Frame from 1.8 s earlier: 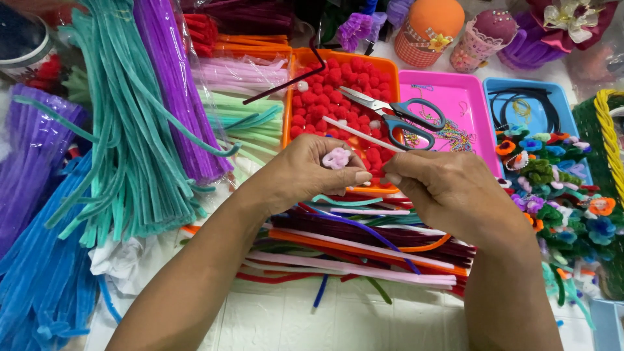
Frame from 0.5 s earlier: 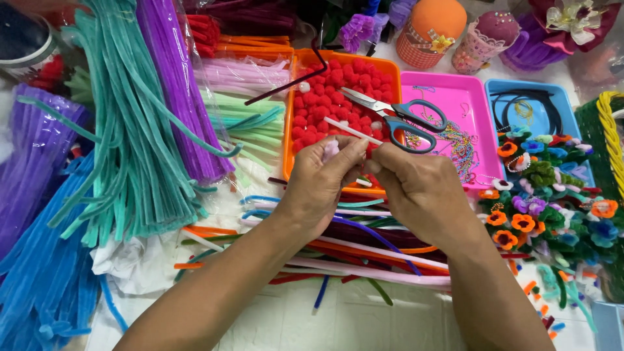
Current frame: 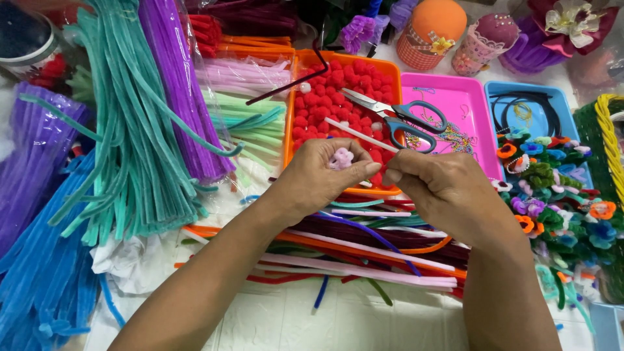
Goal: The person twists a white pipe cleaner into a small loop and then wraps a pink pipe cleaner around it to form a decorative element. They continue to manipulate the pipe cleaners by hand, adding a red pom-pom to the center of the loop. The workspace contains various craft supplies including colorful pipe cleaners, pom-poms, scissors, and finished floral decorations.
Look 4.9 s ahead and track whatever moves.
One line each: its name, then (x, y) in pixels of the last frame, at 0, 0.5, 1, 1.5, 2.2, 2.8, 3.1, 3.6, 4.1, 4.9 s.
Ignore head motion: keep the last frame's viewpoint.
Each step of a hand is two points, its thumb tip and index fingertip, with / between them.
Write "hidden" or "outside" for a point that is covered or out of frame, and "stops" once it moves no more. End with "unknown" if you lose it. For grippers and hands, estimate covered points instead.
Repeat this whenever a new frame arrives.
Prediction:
pale pink pipe cleaner flower: (341, 159) (333, 149) (334, 149) (332, 153) (329, 148) (333, 125) (329, 133) (371, 210) (363, 193) (368, 180)
bent maroon pipe cleaner: (300, 80) (300, 80) (300, 80) (300, 80) (291, 92) (501, 34) (402, 271) (382, 295) stops
red pom-pom with red stem: hidden hidden hidden hidden (399, 81) (554, 53) (419, 260) (433, 233) (396, 219) (393, 207)
dark teal pipe cleaner bundle: (148, 117) (148, 117) (148, 117) (148, 117) (148, 117) (148, 117) (148, 117) (148, 117) (148, 117) (160, 175)
left hand: (379, 166)/(368, 174) (371, 139)/(369, 148) (374, 144)/(370, 150) (373, 152)/(366, 160) (364, 150)/(355, 130) (358, 138)/(350, 104) (347, 150)/(340, 121) (375, 222)/(381, 207) (362, 222)/(356, 202) (192, 81)/(98, 28)
right hand: (395, 172)/(396, 186) (383, 158)/(382, 173) (385, 161)/(377, 174) (371, 164)/(372, 177) (332, 84)/(329, 76) (516, 73)/(530, 88) (425, 269)/(417, 248) (401, 240)/(400, 202) (376, 217)/(389, 226) (378, 204)/(390, 215)

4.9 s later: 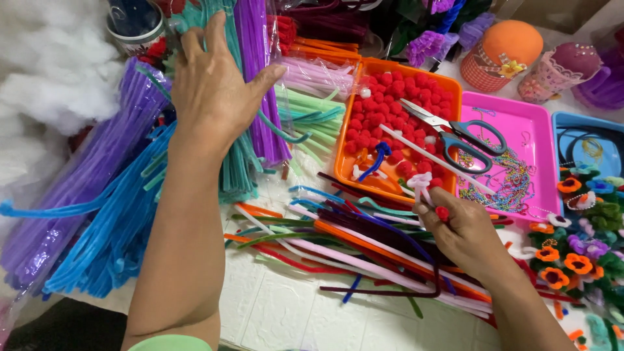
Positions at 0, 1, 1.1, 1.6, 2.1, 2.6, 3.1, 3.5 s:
red pom-pom with red stem: (442, 213) (440, 210) (438, 210) (439, 208) (437, 209) (436, 206) (435, 204) (425, 199)
dark teal pipe cleaner bundle: (234, 146) (236, 90) (235, 87) (239, 86) (249, 79) (249, 75) stops
bag of bright purple pipe cleaners: (255, 68) (275, 58) (273, 49) (269, 53) (267, 42) (269, 25) stops
left hand: (279, 68)/(216, 13) (261, 83)/(231, 10) (260, 70)/(234, 8) (258, 75)/(229, 8) (229, 49)/(173, 9) (238, 63)/(181, 33) (254, 86)/(230, 40) (286, 170)/(273, 137)
right hand: (426, 208)/(437, 220) (429, 208)/(439, 218) (423, 207)/(437, 220) (428, 208)/(440, 218) (432, 210)/(435, 219) (420, 204)/(432, 217) (420, 204)/(434, 219) (417, 210)/(425, 207)

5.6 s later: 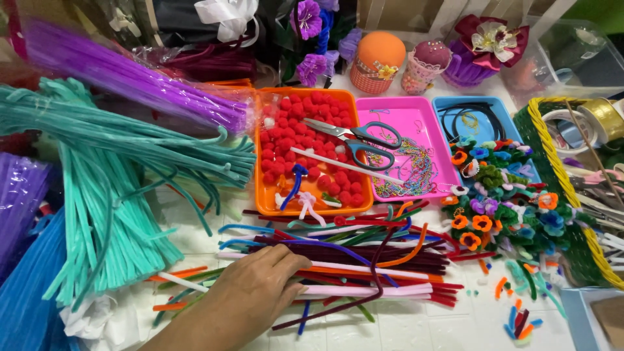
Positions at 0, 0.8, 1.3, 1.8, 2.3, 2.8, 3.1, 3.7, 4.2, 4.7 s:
red pom-pom with red stem: (340, 221) (340, 221) (333, 208) (327, 189) (333, 188) (328, 177) (327, 176) (326, 186) (329, 202) (330, 179)
left hand: (304, 285)/(307, 264) (314, 238)/(314, 220) (316, 216)/(319, 205) (307, 201)/(329, 184) (321, 184)/(329, 181) (321, 169)/(325, 180) (320, 168)/(322, 177) (319, 178)/(327, 180) (326, 197)/(329, 197) (328, 185)/(331, 167)

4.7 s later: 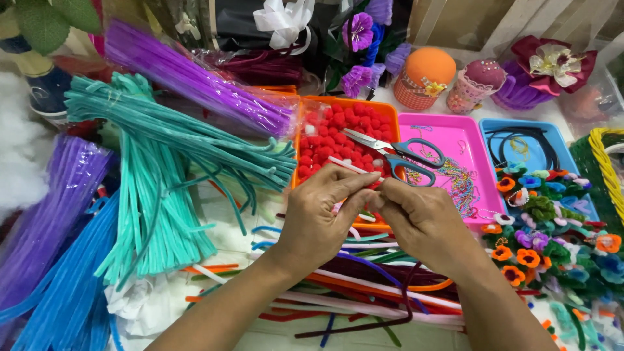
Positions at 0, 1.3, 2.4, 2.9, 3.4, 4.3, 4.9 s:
pale pink pipe cleaner flower: (339, 208) (339, 208) (339, 208) (367, 191) (376, 184) (371, 179) (372, 190)
red pom-pom with red stem: (375, 185) (366, 188) (399, 179) (397, 175) (394, 172) (396, 183) (392, 184)
left hand: (379, 190)/(384, 173) (363, 186)/(363, 181) (332, 199)/(348, 189) (356, 184)/(357, 187) (369, 195)/(370, 171) (377, 189)/(374, 175) (373, 189)/(375, 180)
right hand: (381, 198)/(389, 217) (373, 196)/(378, 211) (400, 178)/(409, 183) (390, 182)/(394, 195) (382, 191)/(375, 191) (384, 179)/(378, 178) (384, 186)/(381, 193)

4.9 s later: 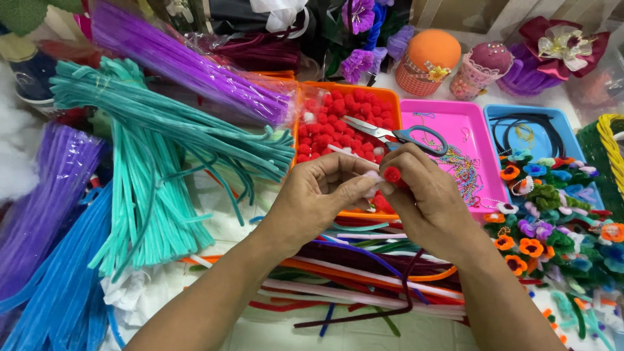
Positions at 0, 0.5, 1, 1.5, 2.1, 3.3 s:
pale pink pipe cleaner flower: (371, 181) (356, 182) (364, 177) (365, 183) (366, 177) (351, 174)
red pom-pom with red stem: (392, 175) (375, 195) (382, 169) (366, 175) hidden (359, 173)
left hand: (373, 180)/(375, 171) (361, 163)/(362, 166) (360, 164)/(368, 158) (361, 169)/(368, 161) (372, 175)/(371, 165) (373, 178)/(370, 161)
right hand: (383, 177)/(381, 184) (373, 185)/(366, 189) (398, 172)/(390, 181) (387, 180)/(381, 194) (379, 192)/(375, 191) (382, 183)/(368, 179)

